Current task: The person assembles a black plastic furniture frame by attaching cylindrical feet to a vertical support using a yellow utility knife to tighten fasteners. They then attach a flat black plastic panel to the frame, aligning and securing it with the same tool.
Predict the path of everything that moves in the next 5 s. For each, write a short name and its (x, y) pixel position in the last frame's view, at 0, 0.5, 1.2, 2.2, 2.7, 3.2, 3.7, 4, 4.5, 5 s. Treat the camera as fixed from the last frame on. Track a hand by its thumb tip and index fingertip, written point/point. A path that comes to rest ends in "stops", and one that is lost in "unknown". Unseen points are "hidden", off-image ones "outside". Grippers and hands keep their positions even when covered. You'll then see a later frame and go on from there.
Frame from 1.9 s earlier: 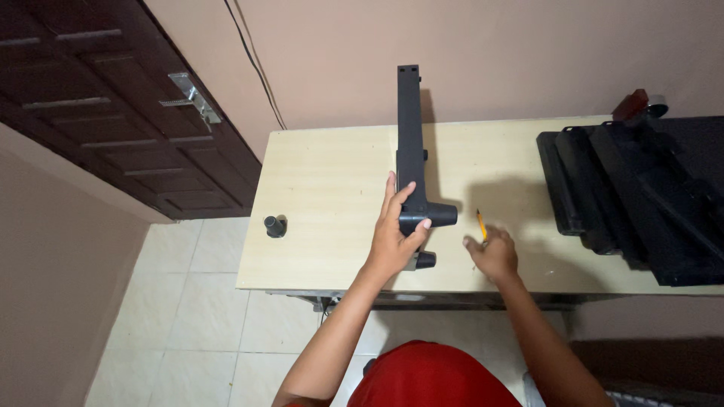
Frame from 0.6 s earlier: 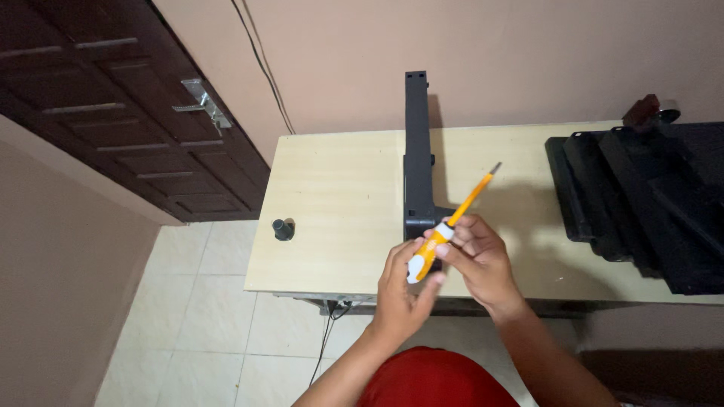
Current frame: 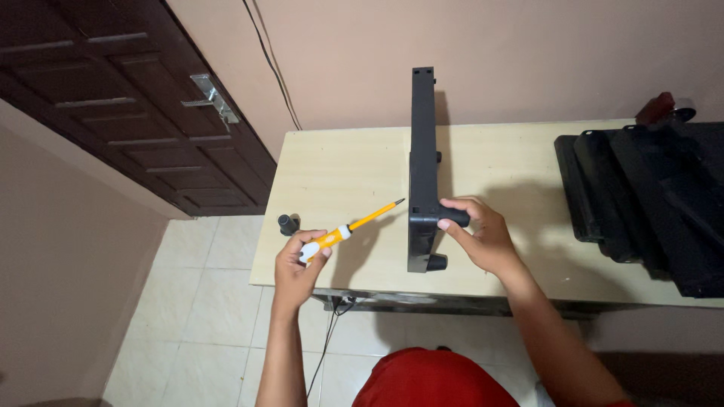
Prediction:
yellow and white screwdriver: (350, 228) (364, 236) (366, 220) (374, 217) (373, 217) (309, 174) (414, 182) (414, 179) stops
left hand: (329, 249)/(326, 234) (338, 251)/(337, 236) (338, 229)/(340, 219) (350, 207)/(350, 218) (350, 209)/(348, 218) (293, 199)/(304, 191) (419, 208)/(407, 208) (419, 206)/(409, 204) stops
right hand: (440, 224)/(443, 203) (441, 226)/(443, 206) (442, 227)/(443, 207) (441, 225)/(440, 204) (441, 225)/(440, 204) (440, 224)/(441, 202) (454, 197)/(448, 205) (459, 197)/(446, 206) stops

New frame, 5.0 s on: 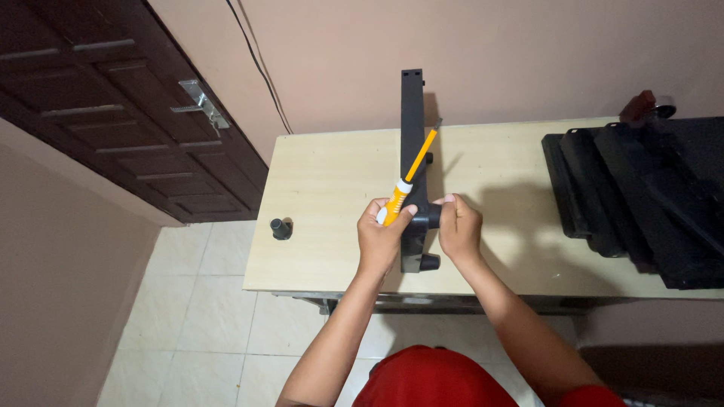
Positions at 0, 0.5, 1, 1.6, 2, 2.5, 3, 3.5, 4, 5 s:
black plastic tray with feet: (415, 172) (413, 174) (412, 177) (412, 177) (408, 180) (414, 146) (412, 163) (416, 172) (419, 172) (409, 169)
yellow and white screwdriver: (407, 181) (394, 189) (396, 207) (511, 249) (468, 238) (466, 244) (451, 260) (451, 264) (455, 264) (480, 240)
left hand: (413, 208)/(401, 207) (396, 215)/(387, 214) (395, 227)/(382, 228) (463, 269)/(436, 233) (404, 114)/(400, 129) (409, 103)/(409, 99) (401, 184)/(401, 165) (409, 236)/(406, 220) (412, 241)/(408, 223) (291, 234)/(271, 218)
right hand: (448, 196)/(437, 205) (465, 198)/(447, 203) (484, 201)/(465, 202) (512, 231)/(494, 230) (453, 214)/(447, 210) (443, 231)/(442, 218) (431, 260)/(433, 244) (435, 267)/(437, 251) (436, 265)/(443, 251) (486, 248)/(492, 233)

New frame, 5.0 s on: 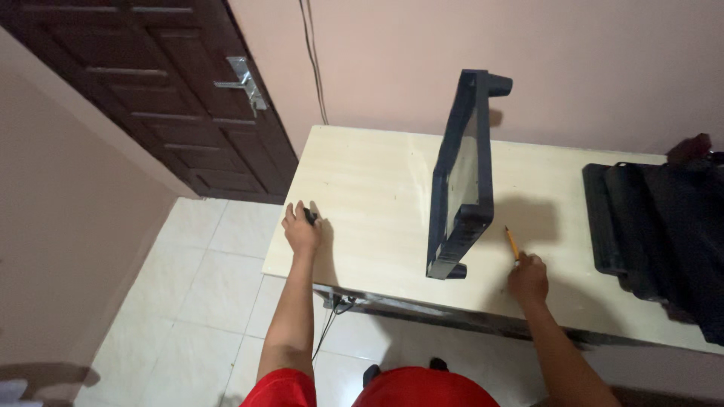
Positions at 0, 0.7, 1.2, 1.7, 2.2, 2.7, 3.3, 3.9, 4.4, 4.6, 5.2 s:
yellow and white screwdriver: (517, 256) (522, 258) (528, 259) (649, 294) stops
black tapered plastic foot: (309, 216) (346, 224) (371, 219) (502, 252) (530, 229) (519, 212) stops
left hand: (317, 222)/(300, 203) (340, 227)/(333, 224) (370, 232)/(360, 206) (489, 270)/(454, 235) (506, 257)/(465, 218) (457, 213)/(457, 191) (456, 210)/(454, 189) (455, 208)/(452, 188) (455, 208)/(452, 188) (458, 211)/(453, 187) (476, 222)/(453, 186)
right hand: (514, 264)/(522, 250) (505, 269)/(527, 255) (506, 263)/(531, 250) (526, 245)/(523, 219) (516, 239)/(512, 216) (502, 223)/(506, 196) stops

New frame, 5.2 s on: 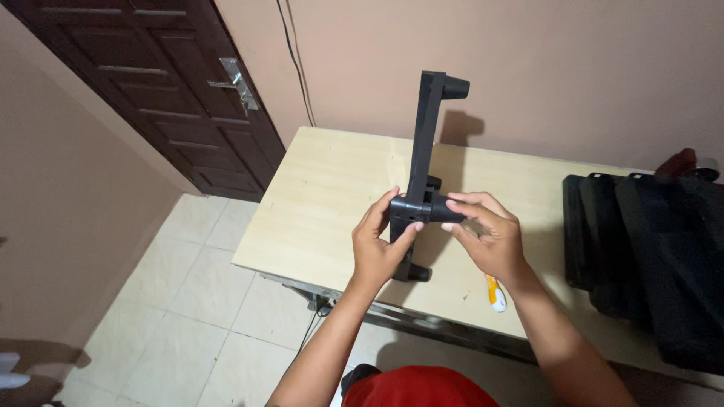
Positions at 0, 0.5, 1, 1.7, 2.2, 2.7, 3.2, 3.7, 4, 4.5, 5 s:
yellow and white screwdriver: (491, 279) (491, 279) (491, 279) (491, 279) (491, 279) (491, 279) (491, 279) (485, 267) (489, 259) (460, 201) (438, 205)
left hand: (417, 223)/(396, 186) (415, 222)/(391, 186) (416, 223)/(392, 186) (416, 222)/(392, 183) (418, 220)/(393, 183) (419, 221)/(395, 184) (419, 222)/(397, 184) (419, 223)/(396, 185) (423, 224)/(398, 185) (424, 226)/(405, 195) (420, 233)/(402, 200)
right hand: (446, 226)/(447, 203) (443, 227)/(444, 203) (442, 226)/(442, 202) (440, 224)/(441, 200) (441, 225)/(439, 201) (443, 226)/(440, 201) (453, 234)/(458, 199) (482, 280)/(497, 267) (489, 266)/(493, 258) (461, 214)/(466, 198) (443, 217)/(452, 203)

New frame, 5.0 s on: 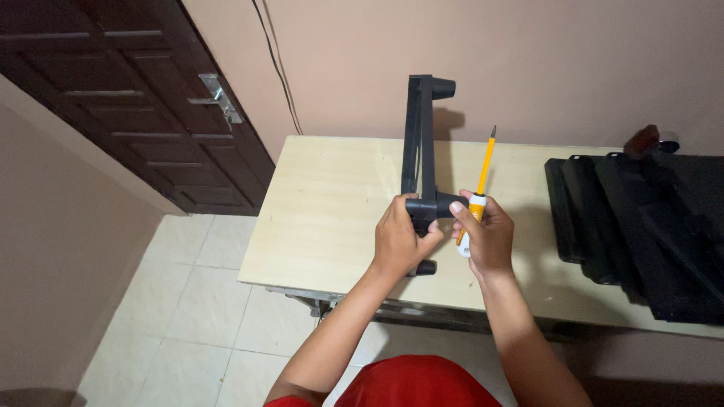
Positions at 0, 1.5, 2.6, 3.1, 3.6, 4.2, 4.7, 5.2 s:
black plastic tray with feet: (420, 175) (409, 177) (409, 179) (408, 173) (406, 175) (404, 181) (409, 177) (410, 177)
yellow and white screwdriver: (480, 194) (474, 237) (423, 287) (431, 260) (376, 256) (343, 226) (358, 204) (361, 197)
left hand: (436, 224)/(415, 195) (436, 162)/(435, 182) (434, 163)/(435, 178) (417, 181)/(403, 150) (352, 281)/(351, 260) (320, 239)/(319, 225) (332, 195)/(326, 177) (334, 166)/(328, 172)
right hand: (454, 207)/(460, 193) (482, 244)/(463, 235) (429, 299)/(415, 289) (429, 276)/(425, 259) (423, 249)/(426, 234) (438, 211)/(439, 189) (438, 209)/(439, 189) (440, 205)/(437, 189)

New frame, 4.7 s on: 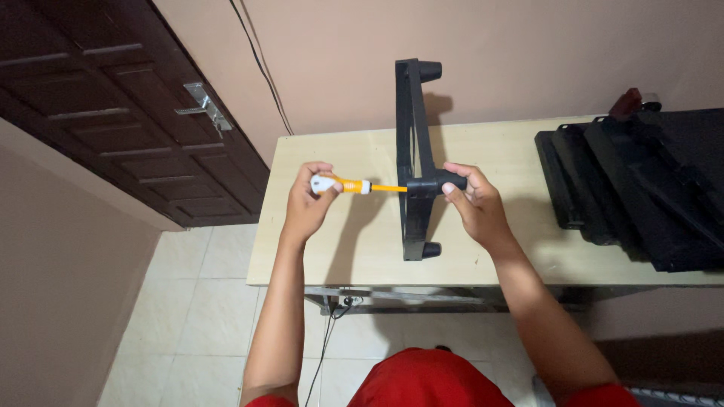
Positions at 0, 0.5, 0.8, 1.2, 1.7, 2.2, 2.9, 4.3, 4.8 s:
black plastic tray with feet: (414, 159) (414, 160) (414, 160) (413, 161) (415, 160) (416, 152) (416, 152) (381, 161) (371, 181)
yellow and white screwdriver: (371, 188) (371, 183) (368, 182) (366, 182) (340, 219) (412, 271) (507, 239) (543, 228) (543, 228)
black tapered plastic foot: (451, 182) (449, 182) (446, 182) (440, 185) (446, 184) (445, 182) (445, 182) (448, 97) hidden
left hand: (340, 186)/(332, 169) (338, 158)/(332, 165) (337, 160)/(331, 165) (336, 159)/(330, 163) (310, 209)/(312, 213) (386, 275)/(391, 275) (379, 208)/(420, 237) (346, 220)/(355, 215) (317, 215)/(304, 179)
right hand: (445, 187)/(444, 168) (447, 183)/(442, 169) (444, 185)/(439, 171) (441, 186)/(438, 173) (443, 188)/(445, 168) (489, 256)/(449, 240) (498, 233)/(508, 220) (511, 195)/(522, 185) (442, 201)/(443, 187)

